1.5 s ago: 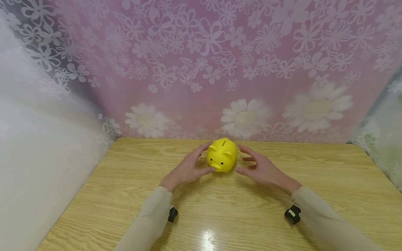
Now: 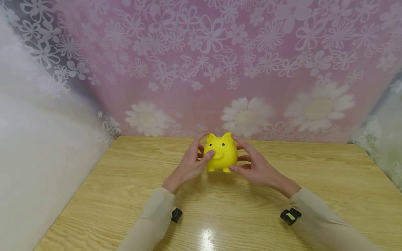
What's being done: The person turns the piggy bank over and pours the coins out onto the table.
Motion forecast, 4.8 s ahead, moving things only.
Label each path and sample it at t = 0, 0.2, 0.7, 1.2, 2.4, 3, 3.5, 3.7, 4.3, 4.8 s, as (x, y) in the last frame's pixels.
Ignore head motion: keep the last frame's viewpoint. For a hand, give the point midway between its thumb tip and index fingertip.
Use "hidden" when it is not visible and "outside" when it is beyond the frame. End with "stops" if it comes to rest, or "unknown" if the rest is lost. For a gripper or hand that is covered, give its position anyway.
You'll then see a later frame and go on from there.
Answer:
yellow piggy bank: (220, 152) (222, 152) (229, 157) (228, 162) (229, 162) (230, 162) (229, 162) (229, 163) (228, 165) (227, 166)
round black cap: hidden (221, 170) (230, 171) (229, 173) (228, 165) (231, 165) (231, 166) (231, 167) (229, 170) (227, 171)
left hand: (217, 141) (219, 140) (231, 150) (231, 152) (227, 145) (229, 145) (229, 145) (230, 146) (229, 149) (228, 150)
right hand: (235, 152) (237, 150) (245, 148) (244, 151) (239, 162) (235, 168) (234, 168) (234, 169) (233, 171) (231, 173)

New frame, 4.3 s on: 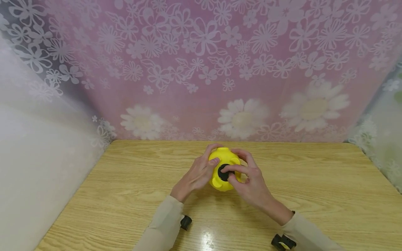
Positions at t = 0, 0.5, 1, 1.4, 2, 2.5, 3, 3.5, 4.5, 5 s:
yellow piggy bank: (225, 167) (223, 169) (222, 163) (223, 161) (223, 161) (222, 159) (222, 161) (222, 161) stops
round black cap: (225, 172) (224, 174) (226, 168) (228, 167) (230, 167) (229, 164) (228, 166) (231, 167) (237, 165) (251, 162)
right hand: (230, 174) (228, 175) (233, 168) (234, 169) (236, 171) (234, 167) (234, 169) (238, 170) (242, 164) (256, 160)

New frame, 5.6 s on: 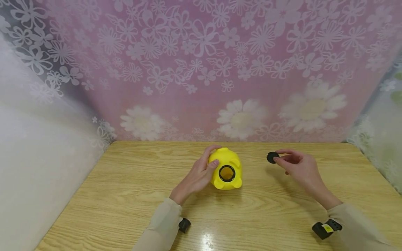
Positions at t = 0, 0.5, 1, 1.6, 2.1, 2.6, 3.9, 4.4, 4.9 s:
yellow piggy bank: (225, 168) (228, 170) (228, 170) (227, 171) (229, 170) (231, 171) (233, 161) stops
round black cap: (273, 158) (287, 156) (296, 159) stops
right hand: (279, 155) (291, 154) (300, 156) (302, 159) (276, 152) (249, 159) (251, 164) (247, 154) (245, 155)

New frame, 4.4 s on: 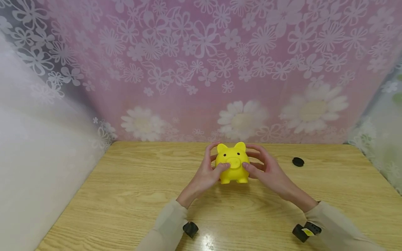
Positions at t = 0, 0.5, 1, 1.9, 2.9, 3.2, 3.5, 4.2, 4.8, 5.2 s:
yellow piggy bank: (232, 163) (234, 165) (235, 154) (234, 155) (233, 160) (233, 164) (233, 164) (232, 166) (236, 152) (236, 151)
left hand: (229, 152) (231, 156) (231, 167) (230, 168) (230, 147) (230, 149) (229, 150) (229, 152) (233, 159) (232, 164)
right hand: (247, 155) (246, 157) (247, 166) (247, 169) (246, 149) (246, 151) (245, 151) (244, 153) (246, 159) (248, 165)

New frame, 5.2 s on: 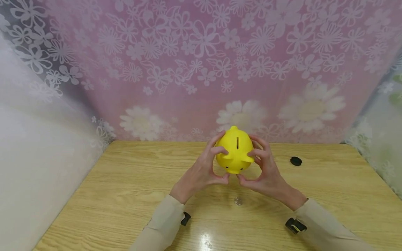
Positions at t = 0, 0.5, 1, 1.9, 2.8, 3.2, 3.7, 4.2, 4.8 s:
yellow piggy bank: (235, 150) (234, 150) (234, 151) (233, 157) (232, 168) (232, 170) (233, 156) (233, 151) (232, 152)
left hand: (231, 163) (230, 164) (231, 163) (230, 148) (229, 149) (229, 152) (232, 155) (231, 164) (230, 162)
right hand: (247, 164) (246, 164) (245, 164) (246, 150) (244, 152) (244, 154) (243, 154) (246, 164) (246, 162)

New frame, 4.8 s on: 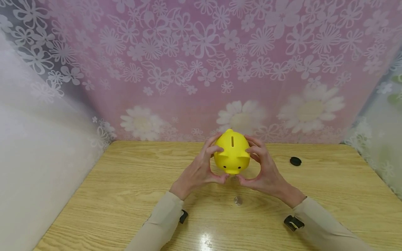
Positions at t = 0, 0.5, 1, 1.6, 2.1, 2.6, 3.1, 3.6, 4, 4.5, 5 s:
yellow piggy bank: (232, 152) (231, 154) (231, 158) (232, 169) (231, 170) (232, 170) (234, 150) (233, 149) (233, 150) stops
left hand: (230, 162) (229, 158) (230, 145) (231, 150) (231, 152) (231, 153) (233, 157) (231, 163) (231, 163) (230, 162) (231, 155)
right hand: (245, 162) (243, 158) (242, 147) (244, 151) (243, 153) (243, 153) (245, 155) (247, 163) (247, 163) (246, 162) (246, 155)

